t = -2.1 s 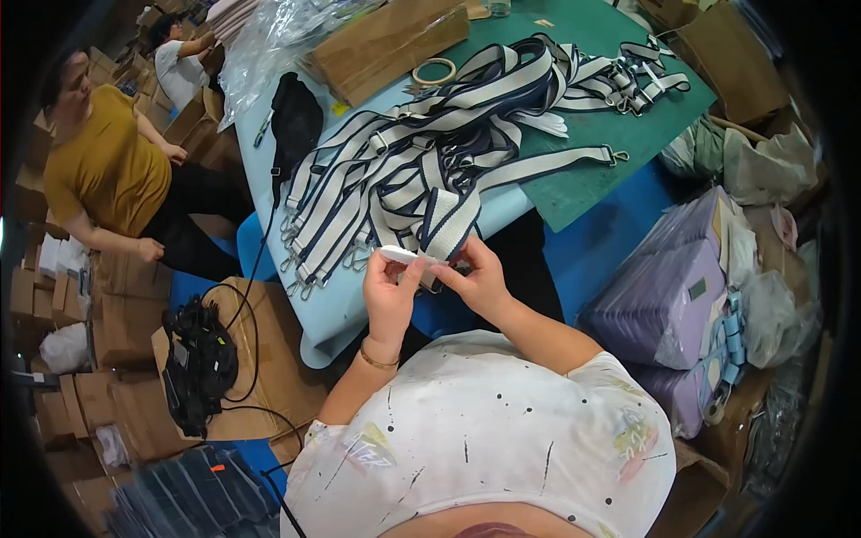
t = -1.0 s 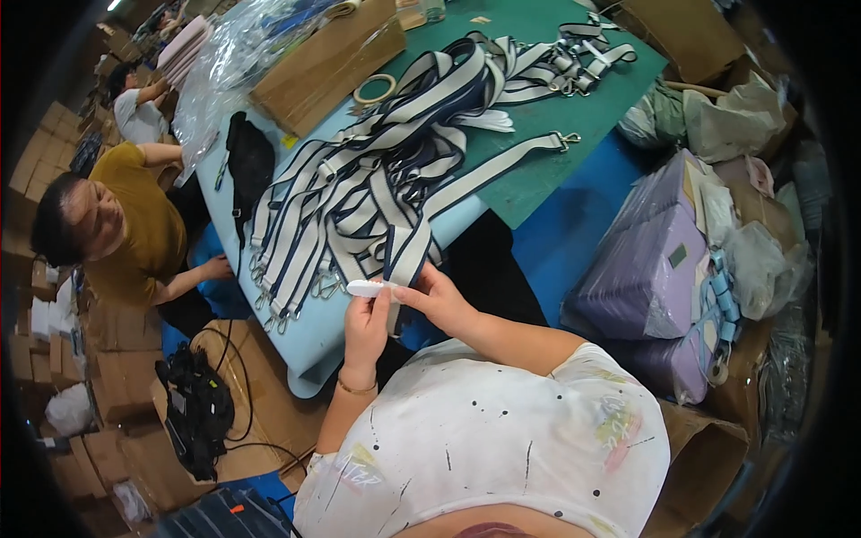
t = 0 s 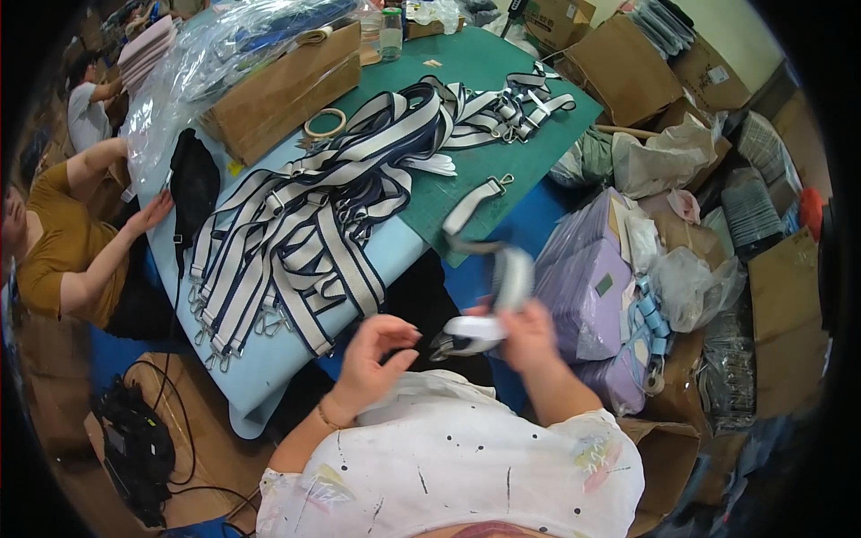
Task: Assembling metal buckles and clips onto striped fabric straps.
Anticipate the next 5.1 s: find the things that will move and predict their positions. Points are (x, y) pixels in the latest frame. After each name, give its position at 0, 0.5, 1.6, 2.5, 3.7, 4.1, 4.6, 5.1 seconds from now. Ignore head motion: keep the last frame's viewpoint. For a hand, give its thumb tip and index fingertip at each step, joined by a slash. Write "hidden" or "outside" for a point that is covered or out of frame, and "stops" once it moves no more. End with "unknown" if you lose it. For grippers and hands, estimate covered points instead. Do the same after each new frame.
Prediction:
striped strap with white paper wrap: (509, 285) (657, 165) hidden hidden hidden hidden hidden hidden
white and navy strap with metal buckle: hidden hidden hidden (294, 233) (339, 347) (310, 315) (384, 319) (405, 334)
left hand: (408, 348)/(402, 328) (295, 324)/(289, 315) (295, 322)/(291, 319) (290, 324)/(278, 315) (267, 365)/(247, 342) (289, 340)/(280, 321) (415, 392)/(421, 364) (405, 354)/(399, 301)
right hand: (506, 316)/(490, 300) (688, 113)/(671, 105) (363, 159)/(354, 145) (308, 234)/(300, 220) (322, 263)/(318, 230) (346, 300)/(336, 292) (416, 265)/(394, 267) (415, 366)/(406, 311)

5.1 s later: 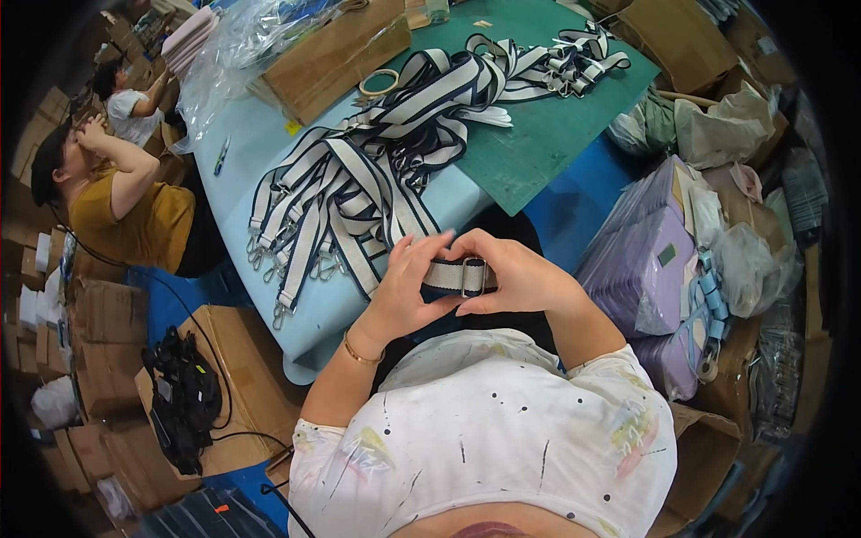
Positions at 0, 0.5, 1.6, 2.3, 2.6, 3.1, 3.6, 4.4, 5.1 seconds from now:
white and navy strap with metal buckle: (455, 276) (465, 266) (440, 259) (460, 231) (524, 176) (388, 194) (364, 225) (371, 261) (372, 194)
left hand: (456, 299)/(450, 242) (451, 285)/(442, 258) (426, 274)/(420, 231) (452, 261)/(447, 213) (443, 233)/(433, 194) (302, 183)/(338, 164) (355, 222)/(369, 208) (397, 303)/(390, 245) (236, 286)/(200, 251)
right hand: (464, 310)/(457, 252) (474, 287)/(474, 234) (443, 288)/(430, 230) (469, 252)/(472, 199) (626, 172)/(619, 108) (442, 250)/(389, 154) (379, 222)/(388, 207) (434, 227)/(411, 234) (592, 131)/(586, 134)

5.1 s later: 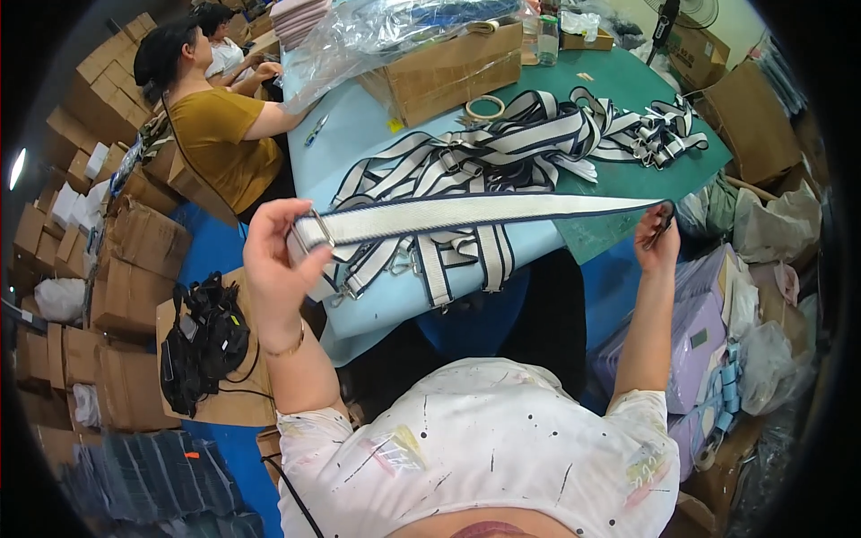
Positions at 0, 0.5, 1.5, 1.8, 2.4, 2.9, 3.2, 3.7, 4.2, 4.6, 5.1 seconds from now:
white and navy strap with metal buckle: (471, 210) (493, 293) (520, 320) (512, 314) (504, 320) (502, 292) (508, 249) (494, 270) (508, 311) (586, 298) (596, 273)
left hand: (327, 252)/(301, 208) (501, 320)/(487, 257) (499, 325)/(507, 320) (494, 319)/(495, 294) (513, 338)/(501, 291) (503, 323)/(497, 282) (489, 314)/(492, 283) (385, 260)/(387, 236) (505, 332)/(497, 266) (498, 371)/(505, 358) (476, 347)/(485, 323)
right hand: (665, 205)/(660, 207) (569, 266)/(574, 218) (521, 347)/(518, 299) (510, 342)/(503, 298) (507, 344)/(506, 306) (506, 314)/(517, 264) (515, 281)/(512, 210) (602, 295)/(601, 269) (497, 337)/(498, 288) (628, 293)/(617, 228) (706, 220)/(685, 179)

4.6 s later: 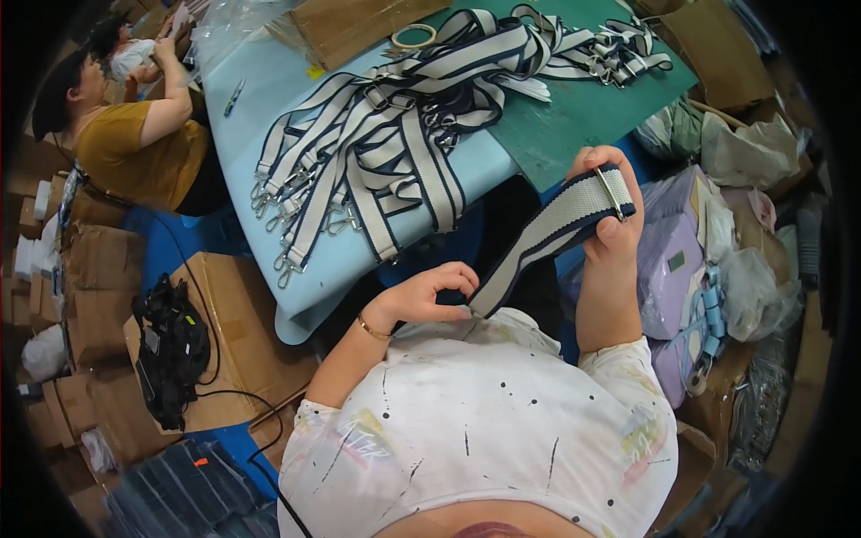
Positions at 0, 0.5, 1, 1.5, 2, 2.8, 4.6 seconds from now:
white and navy strap with metal buckle: (552, 231) (561, 201) (505, 238) (414, 300) (479, 226) (422, 311) (459, 177)
left hand: (465, 319)/(470, 304) (436, 297)/(441, 270) (414, 351)/(437, 320) (411, 285)/(441, 298) (411, 324)/(430, 320) (395, 312)/(419, 324) (336, 248)/(340, 239)
right hand: (605, 227)/(582, 148) (687, 140)/(656, 94) (596, 161)/(535, 103) (417, 320)/(380, 280) (533, 158)/(497, 131) (423, 325)/(402, 297) (541, 113)/(542, 105)

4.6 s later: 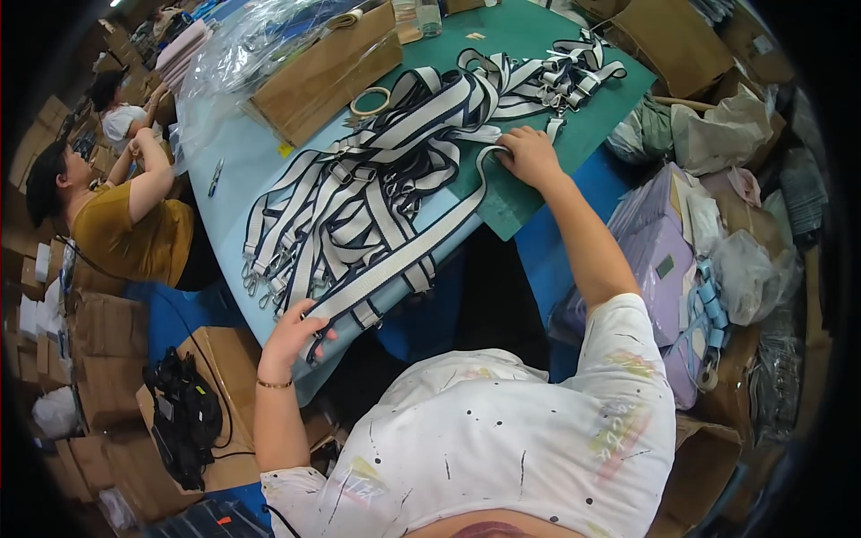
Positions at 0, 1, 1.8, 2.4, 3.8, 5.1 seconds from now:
white and navy strap with metal buckle: (430, 235) (397, 248) (426, 263) (412, 283) (453, 232) (460, 271)
left hand: (324, 317)/(328, 308) (359, 348)/(330, 284) (387, 326)/(354, 296) (382, 332)/(393, 326) (377, 343)/(400, 342) (387, 336)/(406, 319)
right hand: (503, 156)/(503, 147) (366, 326)/(335, 296) (385, 336)/(365, 295) (414, 316)/(379, 265) (530, 105)/(488, 97) (409, 364)/(377, 330)

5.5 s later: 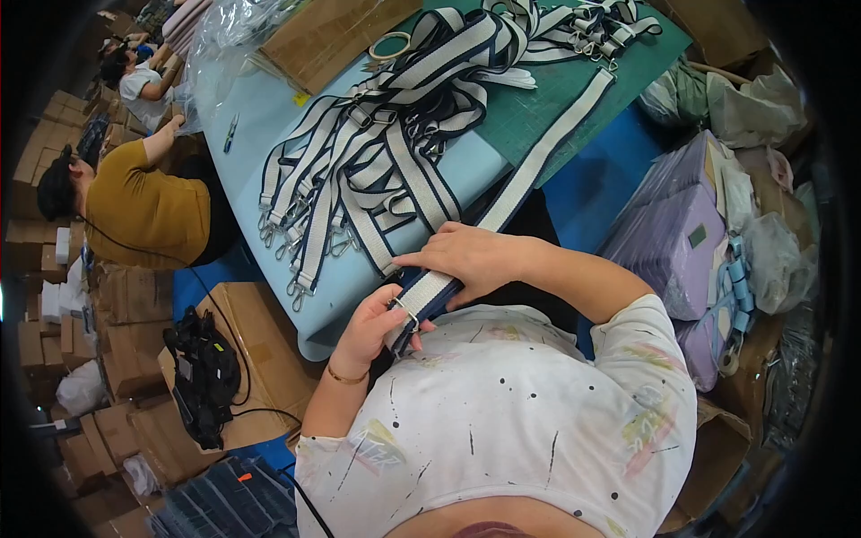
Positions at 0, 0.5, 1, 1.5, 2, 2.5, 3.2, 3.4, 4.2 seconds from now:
white and navy strap with metal buckle: (498, 215) (494, 203) (494, 193) (515, 174) (501, 179) (480, 158) (474, 161) (471, 163) (465, 161)
left hand: (405, 309)/(421, 294) (439, 301)/(447, 296) (424, 290)/(434, 280) (449, 306)/(455, 296) (450, 299)/(459, 293) (387, 238)/(395, 235) (387, 241)/(396, 226) stops
right hand: (448, 307)/(402, 268) (449, 273)/(441, 268) (511, 203)/(501, 173) (474, 265)/(449, 243) (471, 235)/(463, 223) (477, 180)/(475, 184) (515, 120)/(516, 108) (484, 130)/(483, 126) (513, 81)/(514, 77)

